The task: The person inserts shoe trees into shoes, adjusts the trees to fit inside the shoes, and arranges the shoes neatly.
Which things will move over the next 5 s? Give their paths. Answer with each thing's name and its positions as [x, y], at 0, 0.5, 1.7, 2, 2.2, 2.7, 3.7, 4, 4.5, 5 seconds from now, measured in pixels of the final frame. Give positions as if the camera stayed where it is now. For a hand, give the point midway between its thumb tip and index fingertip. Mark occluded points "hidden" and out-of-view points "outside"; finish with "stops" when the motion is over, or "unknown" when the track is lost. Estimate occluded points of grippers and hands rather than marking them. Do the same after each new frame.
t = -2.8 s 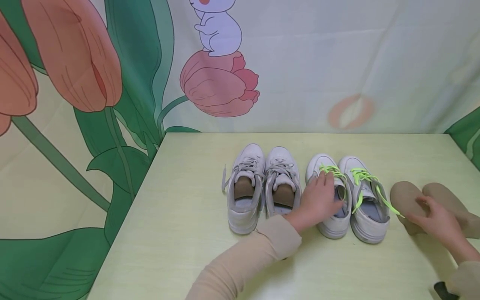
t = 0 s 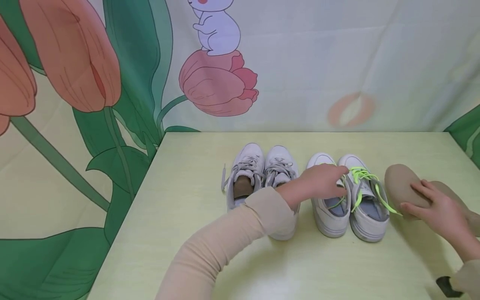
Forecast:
brown shoe tree: [406, 190] [406, 189] [394, 193] [391, 195] [387, 196] [380, 202] [359, 212] [353, 212] [354, 212] [348, 209]
left hand: [330, 178] [325, 170] [319, 179] [316, 181] [316, 182] [315, 178] [318, 173] [317, 174] [316, 178] [312, 176]
right hand: [382, 186] [383, 186] [375, 190] [372, 193] [370, 194] [362, 197] [343, 207] [338, 206] [339, 207] [333, 201]

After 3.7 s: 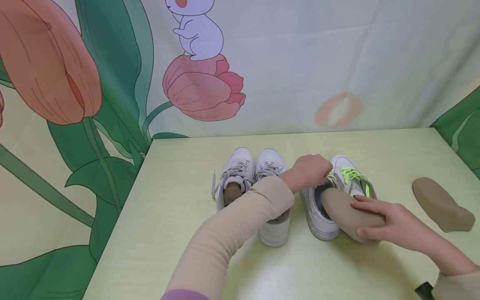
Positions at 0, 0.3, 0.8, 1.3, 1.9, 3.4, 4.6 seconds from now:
brown shoe tree: [350, 214] [344, 214] [345, 214] [339, 211] [335, 208] [328, 198] [327, 198]
left hand: [309, 175] [308, 176] [307, 180] [303, 178] [303, 177] [301, 179] [297, 181]
right hand: [335, 209] [329, 208] [330, 209] [324, 203] [321, 200] [315, 187] [314, 191]

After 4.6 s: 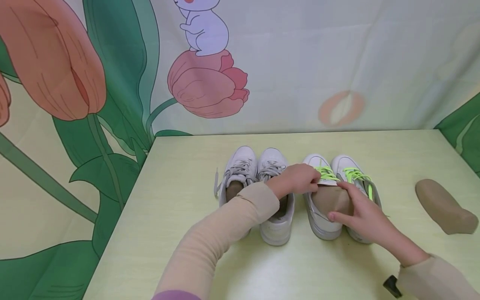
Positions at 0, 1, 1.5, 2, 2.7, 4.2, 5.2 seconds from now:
brown shoe tree: [329, 200] [328, 198] [328, 195] [323, 196] [320, 195] [326, 193] [326, 191]
right hand: [316, 192] [312, 188] [312, 185] [310, 190] [308, 190] [311, 187] [310, 184]

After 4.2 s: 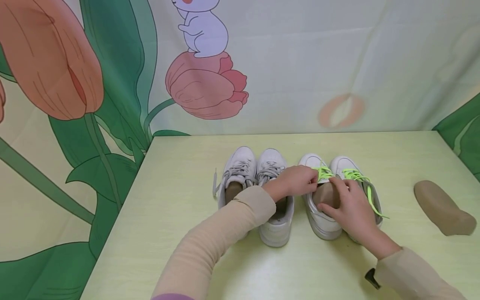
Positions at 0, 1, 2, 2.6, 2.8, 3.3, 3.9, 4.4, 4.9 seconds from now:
right hand: [310, 189] [309, 186] [311, 188] [309, 188] [310, 188] [310, 186] [308, 180] [307, 181] [314, 177]

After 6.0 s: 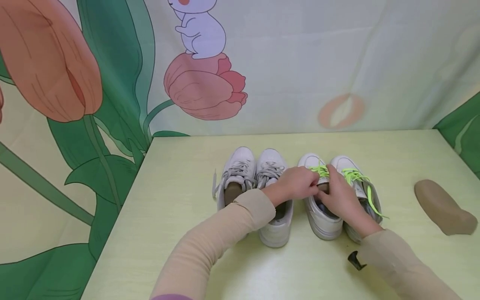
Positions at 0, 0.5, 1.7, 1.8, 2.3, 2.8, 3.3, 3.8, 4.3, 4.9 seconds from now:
right hand: [308, 174] [309, 172] [324, 176] [328, 174] [356, 172] [376, 171] [392, 171] [406, 180] [410, 185] [411, 195]

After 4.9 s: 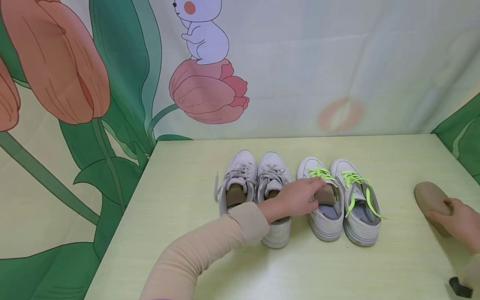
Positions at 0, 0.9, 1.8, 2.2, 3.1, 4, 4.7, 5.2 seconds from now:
left hand: [308, 188] [310, 187] [329, 185] [340, 183] [354, 187] [351, 190] [344, 185] [343, 182]

